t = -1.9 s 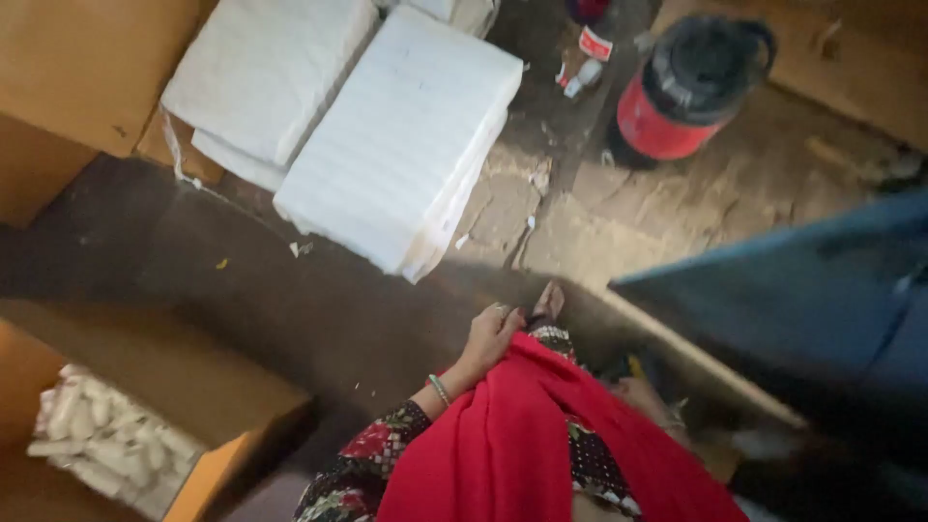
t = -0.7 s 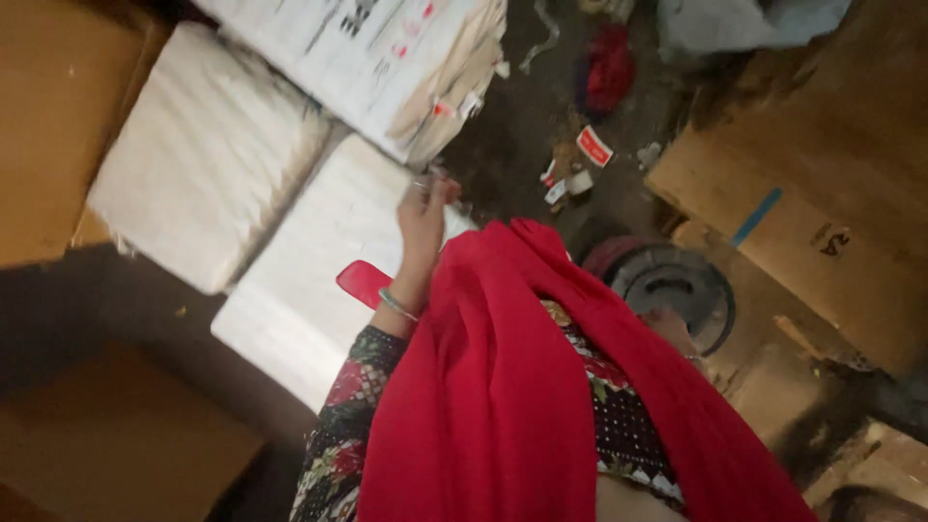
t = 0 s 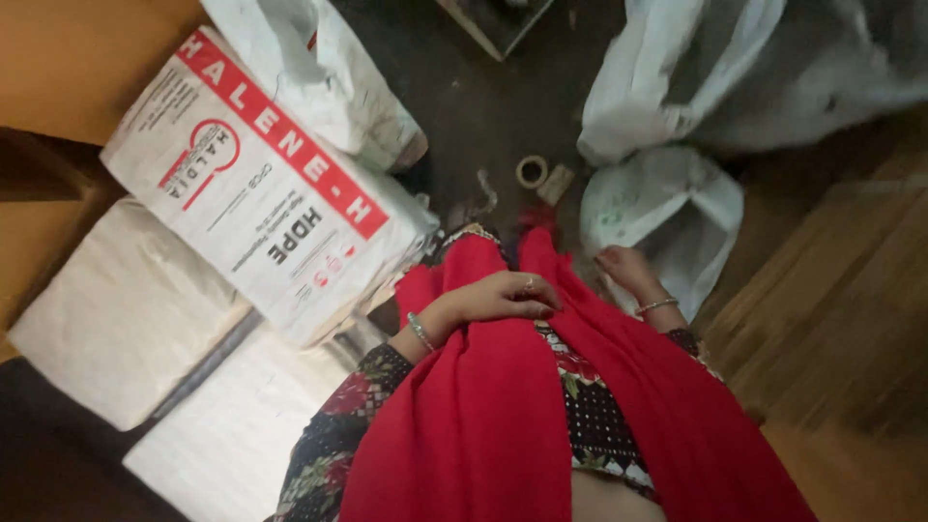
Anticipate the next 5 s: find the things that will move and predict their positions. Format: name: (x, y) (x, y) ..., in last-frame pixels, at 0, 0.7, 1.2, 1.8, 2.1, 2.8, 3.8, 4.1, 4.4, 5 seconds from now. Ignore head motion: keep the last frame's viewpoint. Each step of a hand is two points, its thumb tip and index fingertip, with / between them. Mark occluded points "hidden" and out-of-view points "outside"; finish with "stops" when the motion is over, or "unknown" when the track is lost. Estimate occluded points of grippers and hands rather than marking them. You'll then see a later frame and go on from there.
left hand: (544, 314)/(556, 309) outside outside outside outside outside outside outside outside outside
right hand: (597, 259)/(598, 261) outside outside outside outside outside outside outside outside outside

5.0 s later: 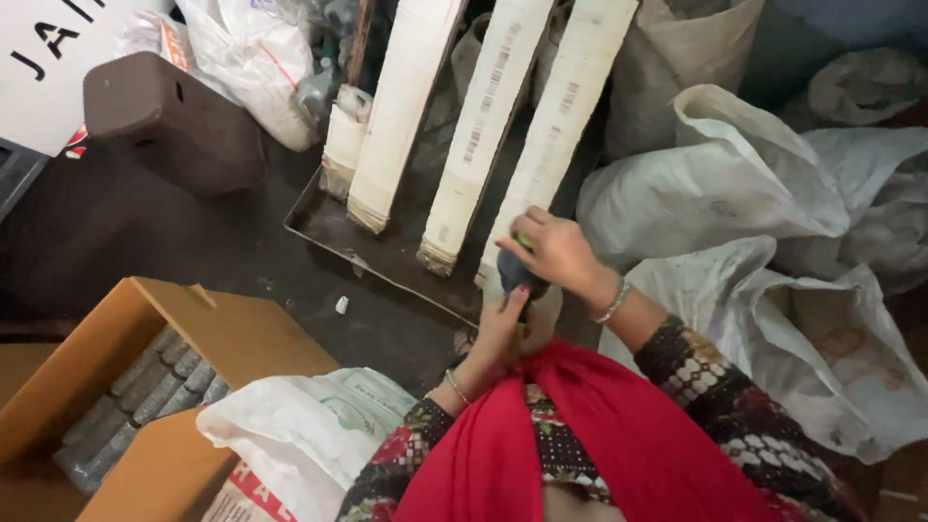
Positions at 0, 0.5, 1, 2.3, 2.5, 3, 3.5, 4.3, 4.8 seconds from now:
pump spray bottle with green knob: (522, 287) (487, 237) (464, 200) outside outside outside outside (467, 154) (431, 205)
left hand: (522, 294)/(531, 307) (497, 243)/(504, 256) (463, 212)/(471, 238) outside outside outside outside (462, 110)/(468, 139) (424, 179)/(431, 203)
right hand: (502, 238)/(521, 230) (508, 150)/(528, 140) (443, 134)/(467, 123) (693, 213)/(689, 216) (692, 216)/(693, 226) (698, 199)/(686, 212) (687, 211)/(685, 224) (652, 217)/(649, 215) (606, 266)/(616, 278)

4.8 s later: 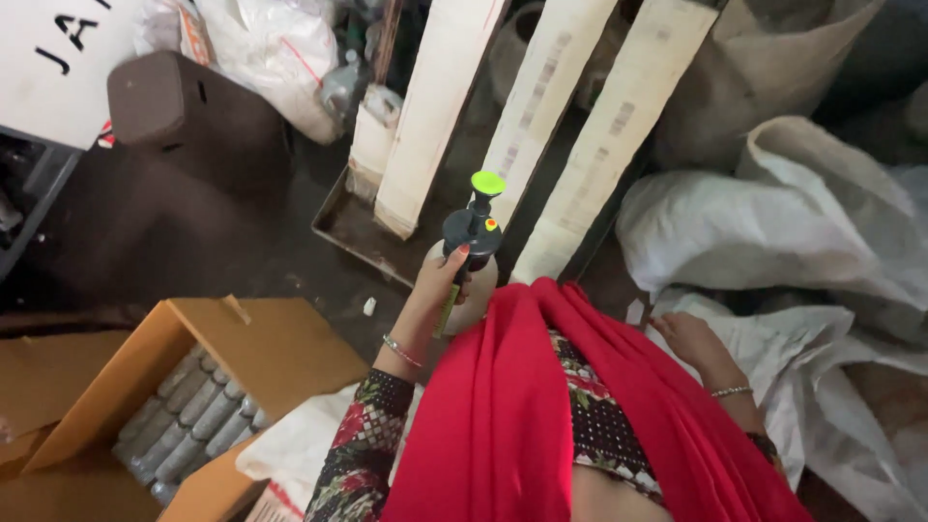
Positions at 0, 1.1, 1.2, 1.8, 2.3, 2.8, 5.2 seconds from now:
pump spray bottle with green knob: (467, 258) (453, 355) (450, 372) (456, 393) (522, 336) (542, 344) (424, 258)
left hand: (462, 246)/(468, 267) (453, 358)/(455, 379) (454, 370)/(455, 390) (459, 395)/(459, 401) (518, 368)/(522, 388) (548, 372)/(543, 388) (416, 251)/(417, 253)
right hand: (653, 321)/(662, 330) (669, 397)/(683, 403) (678, 412)/(692, 423) (695, 428)/(709, 434) (706, 447)/(715, 455) (713, 454)/(720, 460) unknown

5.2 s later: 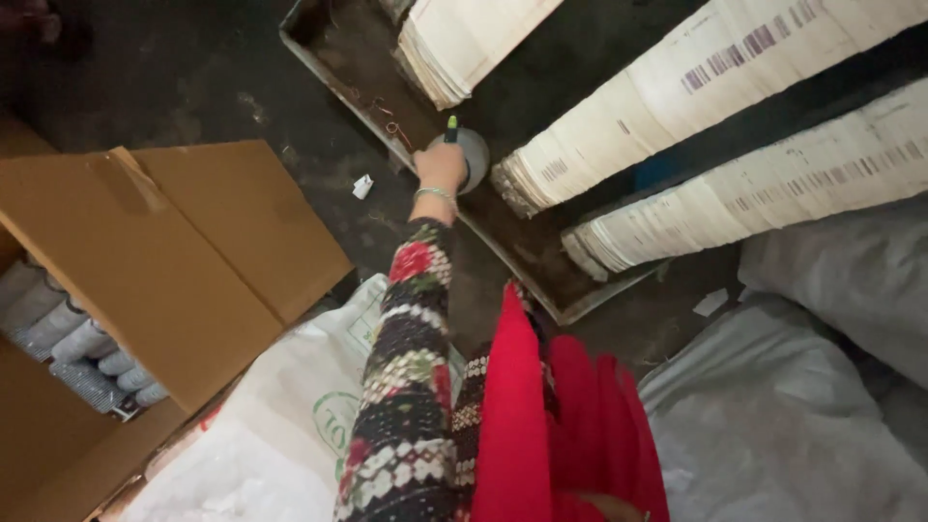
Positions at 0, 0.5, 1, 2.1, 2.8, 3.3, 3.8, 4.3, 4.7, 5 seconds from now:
stack of printed paper cup blanks: hidden hidden hidden outside outside outside (874, 409) outside outside outside
stack of printed paper cup blanks: hidden hidden hidden hidden hidden outside outside (689, 435) outside outside
left hand: (453, 156)/(453, 159) (453, 177)/(446, 171) (480, 159)/(472, 162) outside outside outside (891, 417)/(842, 346) outside outside outside

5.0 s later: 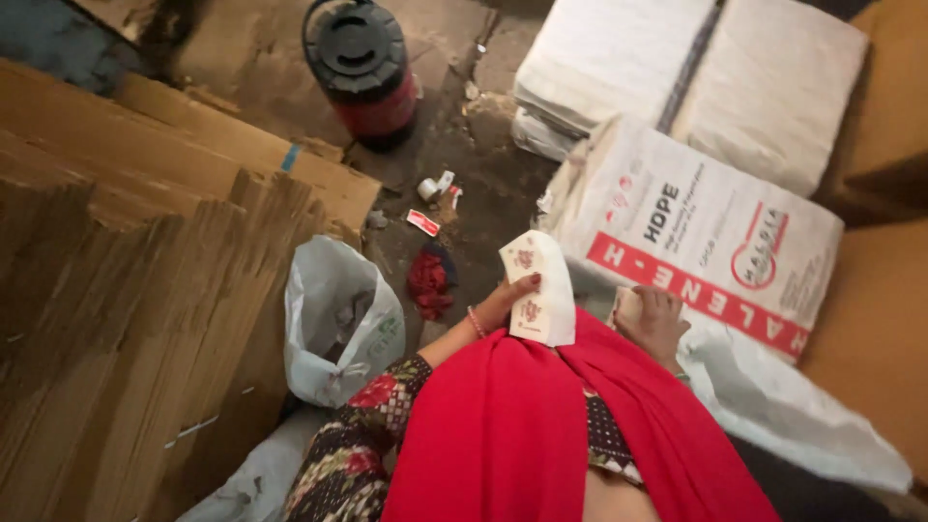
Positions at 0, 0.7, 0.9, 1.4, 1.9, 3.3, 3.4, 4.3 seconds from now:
stack of printed paper cup blanks: (538, 289) (497, 50) outside outside outside outside outside outside
stack of printed paper cup blanks: (632, 309) (608, 162) (592, 103) (623, 16) outside outside outside outside
left hand: (536, 282)/(544, 270) (484, 84)/(494, 87) (464, 8)/(471, 11) outside outside outside outside outside
right hand: (620, 316)/(637, 291) (593, 164)/(604, 146) (577, 102)/(594, 81) (604, 14)/outside outside outside outside outside

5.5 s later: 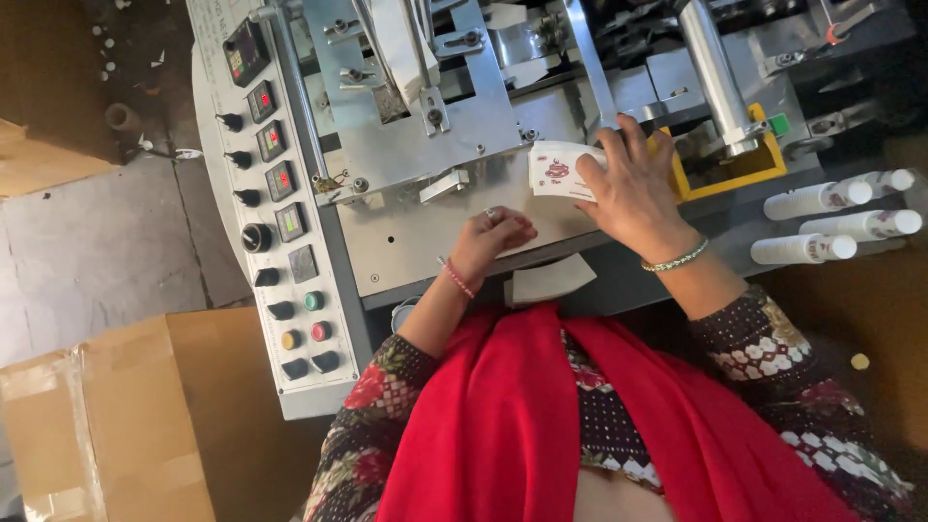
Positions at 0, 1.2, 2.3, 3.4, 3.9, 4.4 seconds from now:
stack of printed paper cup blanks: (577, 171) (596, 182) stops
clear oil bottle with purple cap and blue spout: hidden outside (580, 130) hidden hidden outside
left hand: (517, 221)/(522, 217) outside (589, 153)/(566, 112) (380, 216)/(384, 210) (386, 217)/(389, 210) (426, 188)/(432, 184)
right hand: (585, 202)/(586, 164) (596, 267)/(608, 262) (600, 165)/(616, 110) unknown

